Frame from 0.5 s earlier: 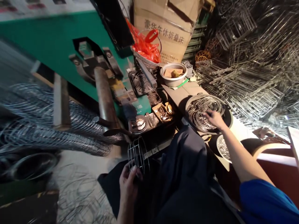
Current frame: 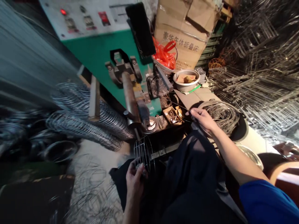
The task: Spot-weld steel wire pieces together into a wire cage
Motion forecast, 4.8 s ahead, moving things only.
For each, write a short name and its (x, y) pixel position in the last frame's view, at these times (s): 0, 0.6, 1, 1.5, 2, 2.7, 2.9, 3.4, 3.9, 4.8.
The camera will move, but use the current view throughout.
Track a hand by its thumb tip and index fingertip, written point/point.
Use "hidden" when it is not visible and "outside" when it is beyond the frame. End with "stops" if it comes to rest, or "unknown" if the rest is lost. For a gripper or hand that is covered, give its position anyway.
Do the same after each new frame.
round wire basket cage: (144, 156) (137, 152) (139, 148) (139, 143) (138, 139) (139, 137) (139, 137) (138, 138) (138, 136) (141, 139)
U-shaped steel wire: (181, 107) (162, 140) (157, 140) (152, 136) (152, 132) (152, 130) (152, 129) (152, 130) (152, 129) (163, 128)
left hand: (144, 163)/(140, 157) (138, 160)/(135, 156) (142, 154)/(136, 151) (142, 146)/(137, 144) (141, 142)/(136, 140) (141, 139)/(137, 137) (141, 138)/(137, 137) (141, 138)/(137, 137) (141, 137)/(137, 137) (147, 138)/(139, 133)
right hand: (190, 111)/(187, 115) (167, 132)/(177, 135) (162, 134)/(173, 135) (158, 130)/(168, 130) (156, 126)/(166, 126) (157, 123)/(168, 124) (157, 123)/(168, 124) (157, 123)/(168, 123) (156, 122)/(166, 124) (207, 126)/(208, 126)

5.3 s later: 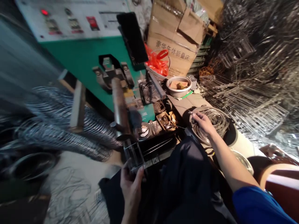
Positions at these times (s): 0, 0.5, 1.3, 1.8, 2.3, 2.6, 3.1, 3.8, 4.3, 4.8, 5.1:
round wire basket cage: (134, 157) (134, 160) (132, 156) (132, 157) (133, 160) (129, 195) (133, 184) (133, 156) (134, 154) (135, 151) (134, 154)
U-shaped steel wire: (156, 148) (153, 153) (151, 146) (150, 143) (153, 146) (156, 159) (155, 161) (149, 146) stops
U-shaped steel wire: (183, 126) (152, 145) (149, 140) (148, 136) (152, 138) (151, 154) (152, 156) (147, 141) stops
left hand: (143, 167)/(131, 159) (141, 170)/(131, 164) (138, 164)/(130, 160) (138, 161)/(130, 156) (139, 166)/(131, 160) outside/(108, 184) (135, 193)/(133, 178) (138, 164)/(129, 156) (139, 161)/(131, 153) stops
right hand: (194, 116)/(193, 118) (163, 136)/(172, 138) (156, 133)/(167, 133) (156, 130)/(167, 131) (162, 131)/(169, 134) (167, 152)/(167, 147) (165, 151)/(169, 150) (154, 134)/(163, 133) (153, 132)/(163, 131) (155, 131)/(163, 130) (158, 134)/(163, 137)

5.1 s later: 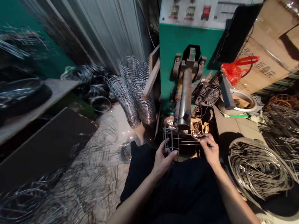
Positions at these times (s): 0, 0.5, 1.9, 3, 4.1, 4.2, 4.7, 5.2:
round wire basket cage: (171, 141) (171, 137) (183, 201) (179, 211) (179, 203) (180, 203) (181, 205) (182, 208)
U-shaped steel wire: (189, 144) (187, 141) (198, 153) (181, 155) (182, 141) (182, 141) (182, 139) (183, 139)
U-shaped steel wire: (189, 139) (186, 136) (198, 150) (181, 152) (181, 139) (180, 139) (180, 137) (181, 136)
left hand: (177, 151)/(170, 139) (176, 147)/(168, 135) (163, 191)/(165, 188) (171, 155)/(173, 154) (168, 139)/(168, 143) stops
right hand: (202, 140)/(203, 146) (195, 136)/(200, 143) (204, 157)/(203, 160) (188, 157)/(186, 151) (189, 142)/(187, 137) stops

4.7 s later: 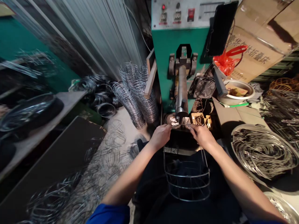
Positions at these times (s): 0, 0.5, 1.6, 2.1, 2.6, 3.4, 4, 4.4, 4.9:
round wire basket cage: (188, 182) (189, 183) (182, 153) (173, 147) (164, 143) (167, 138) (162, 131) (163, 130) (162, 128)
U-shaped steel wire: (183, 128) (184, 128) (203, 137) (196, 143) (184, 138) (181, 138) (176, 131) (176, 131) (178, 129)
U-shaped steel wire: (182, 126) (182, 125) (202, 133) (196, 137) (183, 134) (180, 132) (175, 127) (176, 126) (177, 125)
small metal tab: hidden hidden hidden hidden hidden (188, 129) (183, 122) (184, 123) (186, 122)
left hand: (170, 128)/(171, 133) (170, 128)/(171, 134) (177, 161)/(172, 152) (181, 159)/(170, 147) (173, 156)/(162, 145) (176, 153)/(164, 142) (172, 147)/(160, 136) (172, 145)/(159, 134) (171, 142)/(158, 130)
right hand: (189, 129)/(186, 126) (189, 129)/(186, 127) (224, 154)/(223, 144) unknown

